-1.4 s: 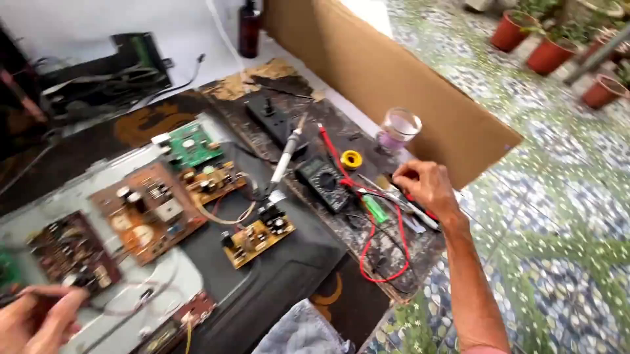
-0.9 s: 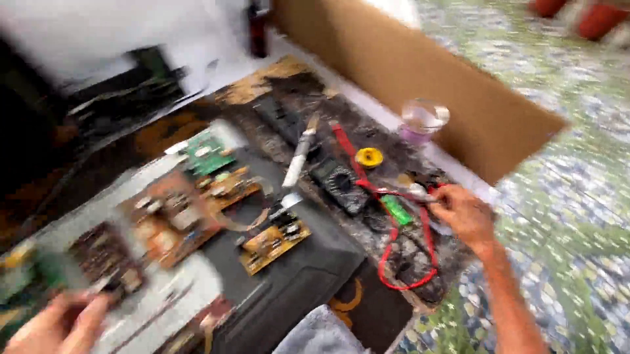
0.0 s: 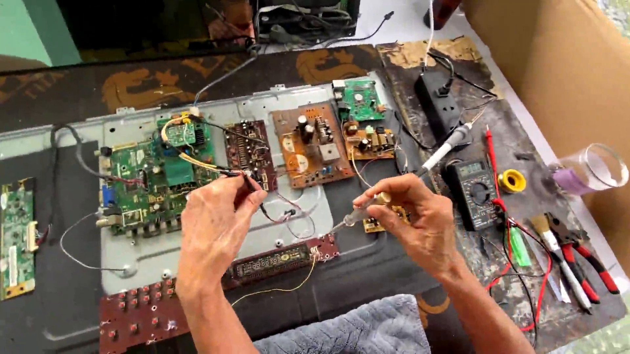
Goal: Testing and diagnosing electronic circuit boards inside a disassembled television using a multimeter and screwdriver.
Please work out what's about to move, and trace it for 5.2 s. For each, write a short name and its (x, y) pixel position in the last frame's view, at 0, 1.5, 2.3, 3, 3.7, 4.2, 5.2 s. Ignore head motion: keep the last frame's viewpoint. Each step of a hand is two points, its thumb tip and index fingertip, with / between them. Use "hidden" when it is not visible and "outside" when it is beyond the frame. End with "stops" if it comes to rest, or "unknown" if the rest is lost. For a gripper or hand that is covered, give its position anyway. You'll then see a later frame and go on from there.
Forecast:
clear tester screwdriver: (356, 215) (328, 216) (335, 213) (329, 212) (333, 211) (331, 209) (335, 213)
right hand: (365, 208)/(368, 195) (326, 211)/(322, 198) (331, 205)/(346, 188) (333, 205)/(319, 191) (331, 198)/(329, 180) (331, 202)/(321, 181) (329, 208)/(333, 184)

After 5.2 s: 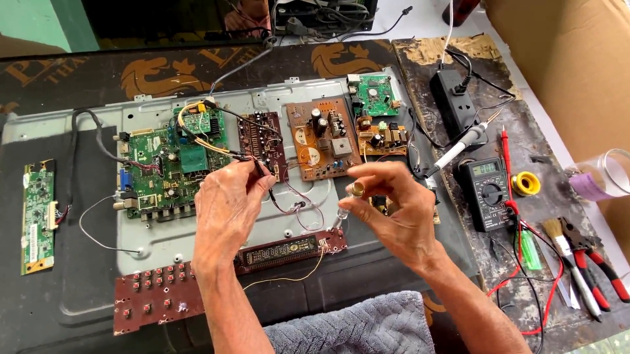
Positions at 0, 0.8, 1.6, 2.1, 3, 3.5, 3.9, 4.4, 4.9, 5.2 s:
clear tester screwdriver: (346, 206) (344, 202) (332, 224) (332, 221) (335, 225) outside outside (499, 187) (326, 221) (317, 216)
yellow, black and red wire harness: (252, 159) (251, 160) (253, 158) (254, 159) (257, 158) (235, 160) (241, 161) (250, 162) (256, 155) (256, 152)
left hand: (273, 178)/(269, 187) (273, 177)/(269, 188) (272, 176)/(269, 188) (273, 177)/(269, 188) (272, 176)/(267, 182) (258, 175)/(251, 182) unknown
right hand: (341, 201)/(346, 177) (347, 193)/(342, 169) (336, 229)/(336, 227) (335, 226)/(330, 228) (338, 231)/(337, 224) outside outside (478, 189)/(476, 186) (318, 232)/(316, 222) (314, 225)/(313, 221)

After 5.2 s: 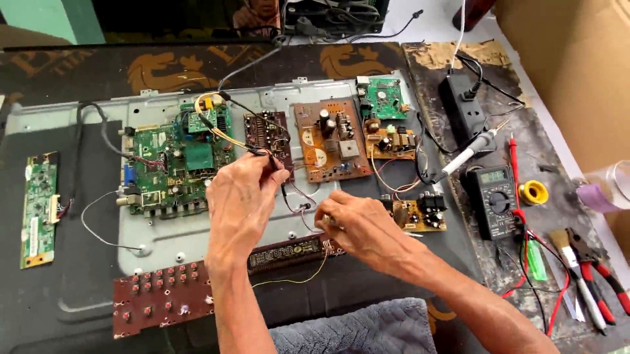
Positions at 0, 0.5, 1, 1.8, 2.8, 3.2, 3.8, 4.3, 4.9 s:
clear tester screwdriver: (326, 220) (320, 213) (325, 195) hidden (333, 229) (361, 213) (422, 175) (441, 157) (471, 157)
yellow, black and red wire harness: (268, 153) (272, 160) (311, 178) (327, 175) (283, 167) (262, 172) (227, 202) stops
long maroon button and display board: (247, 266) (247, 266) (247, 266) (243, 263) (268, 233) (259, 236) (263, 269) (274, 239) (264, 237)
left hand: (289, 166)/(284, 181) (288, 176)/(289, 184) (311, 210)/(309, 211) (298, 207)/(304, 211) (306, 199)/(284, 202) (300, 203)/(264, 212) (218, 181)/(208, 183) (280, 229)/(282, 217) (273, 241)/(269, 220)
right hand: (322, 229)/(322, 225) (325, 224)/(318, 217) (320, 199)/(324, 198) (313, 260)/(308, 231) (320, 229)/(312, 207) (342, 211)/(334, 197) (530, 77)/(438, 110) (523, 85)/(463, 112) (587, 103)/(513, 113)

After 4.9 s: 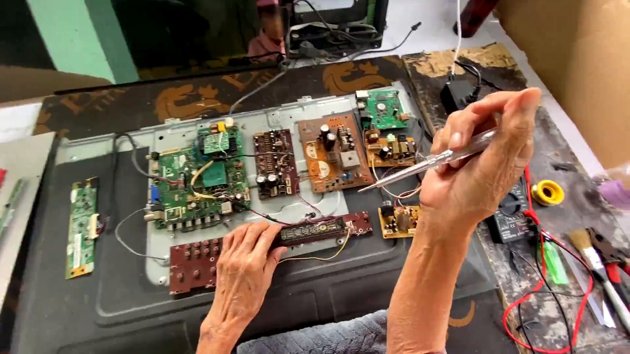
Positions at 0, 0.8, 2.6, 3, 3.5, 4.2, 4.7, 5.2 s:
clear tester screwdriver: (443, 157) (441, 156) (427, 150) (405, 153) (419, 148) (415, 151) (415, 149) (421, 153)
long maroon button and display board: (276, 244) (275, 245) (267, 250) stops
left hand: (283, 248)/(278, 227) (283, 244)/(279, 229) (232, 286)/(222, 249) (231, 286)/(222, 252) (232, 289)/(223, 254) (229, 287)/(222, 251) (228, 285)/(221, 253) (318, 252)/(317, 223)
right hand: (533, 103)/(479, 115) (524, 97)/(480, 103) (446, 115)/(457, 136) (469, 89)/(439, 99) (481, 82)/(449, 100) (480, 86)/(445, 101) (481, 85)/(448, 99) (489, 85)/(452, 103)

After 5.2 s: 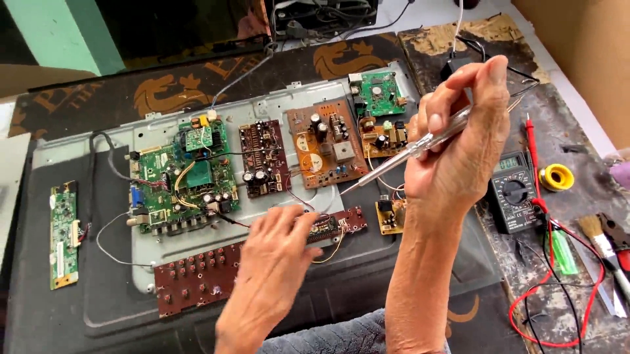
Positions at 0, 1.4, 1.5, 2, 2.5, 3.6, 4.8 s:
clear tester screwdriver: (420, 146) (412, 150) (409, 149) (415, 150) (415, 149) (408, 146) (405, 148)
left hand: (315, 251)/(312, 220) (319, 239)/(317, 228) (320, 239)/(317, 227) (317, 241)/(313, 226) (316, 236)/(312, 224) (319, 244)/(313, 227) (266, 261)/(260, 241)
right hand: (500, 65)/(455, 87) (482, 71)/(439, 95) (481, 71)/(434, 94) (486, 76)/(438, 94) (479, 90)/(435, 103) (467, 92)/(437, 118) (470, 71)/(433, 94)

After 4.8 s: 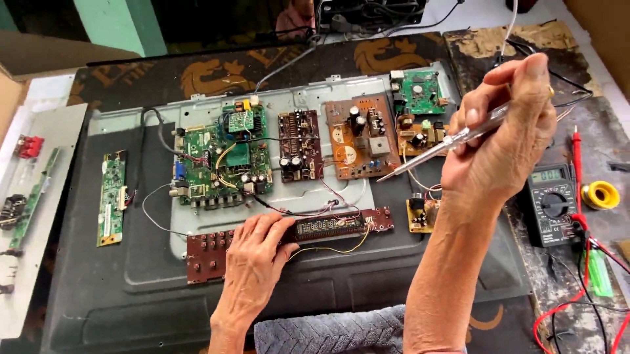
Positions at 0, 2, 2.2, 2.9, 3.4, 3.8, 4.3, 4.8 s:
clear tester screwdriver: (456, 140) (461, 136) (458, 136) (436, 134) (431, 136) (425, 139) (428, 139) (431, 136)
left hand: (294, 242)/(291, 222) (200, 281)/(181, 253) (202, 279)/(187, 251) (251, 270)/(238, 226) (252, 267)/(244, 224) (253, 267)/(246, 224) (251, 268)/(240, 227) (238, 274)/(220, 222)
right hand: (539, 65)/(492, 88) (473, 124)/(473, 141) unknown

